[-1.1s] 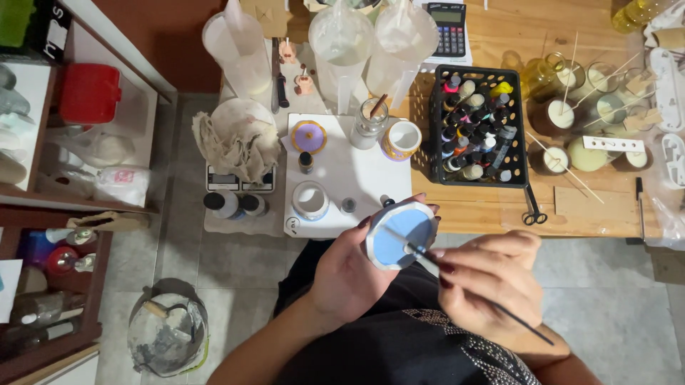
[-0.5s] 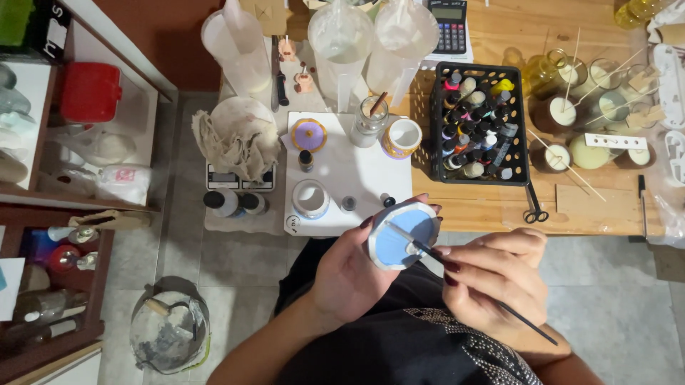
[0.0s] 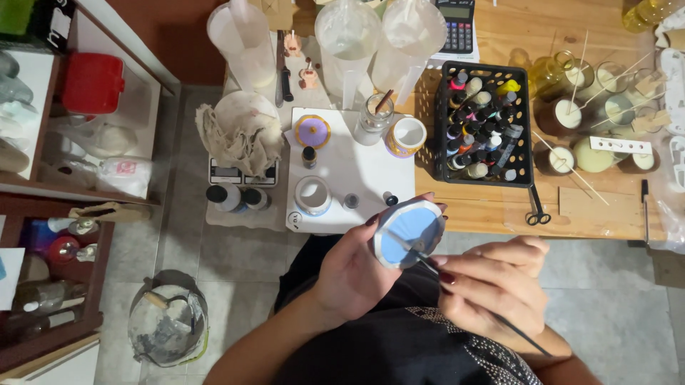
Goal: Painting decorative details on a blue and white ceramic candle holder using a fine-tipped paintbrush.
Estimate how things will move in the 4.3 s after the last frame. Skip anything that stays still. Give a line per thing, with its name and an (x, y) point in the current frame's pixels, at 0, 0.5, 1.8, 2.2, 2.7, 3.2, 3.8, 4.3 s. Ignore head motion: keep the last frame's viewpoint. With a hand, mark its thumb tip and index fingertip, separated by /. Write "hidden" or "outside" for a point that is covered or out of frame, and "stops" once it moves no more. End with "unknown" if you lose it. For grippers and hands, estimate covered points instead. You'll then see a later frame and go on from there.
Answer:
thin black paintbrush: (469, 293) (469, 296) (479, 295) (479, 292) (490, 261) (507, 253) (505, 251) (514, 250)
right hand: (441, 275)/(449, 277) (440, 276)/(447, 276) (446, 279)/(451, 280) (445, 277)/(453, 277) (461, 251)/(463, 246) (471, 244)/(474, 237) (470, 244)/(473, 234) (487, 238)/(486, 231)

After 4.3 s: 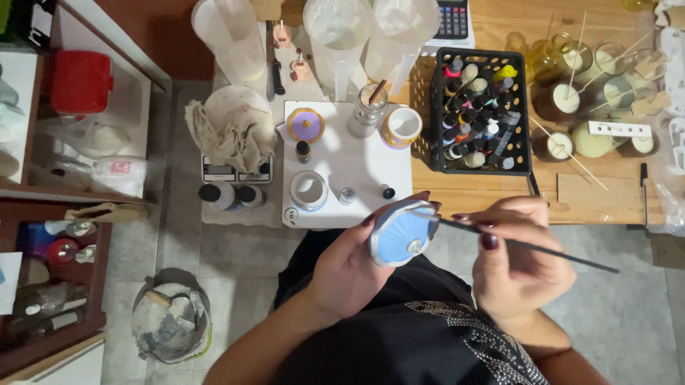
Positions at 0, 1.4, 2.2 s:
blue and white ceramic lid: (404, 233) (401, 229) (347, 201)
thin black paintbrush: (512, 241) (471, 301) (530, 227)
left hand: (370, 223)/(418, 202) (364, 215)/(419, 199) (302, 202)/(348, 170)
right hand: (484, 229)/(483, 222) (435, 275)/(441, 273) (521, 225)/(521, 216)

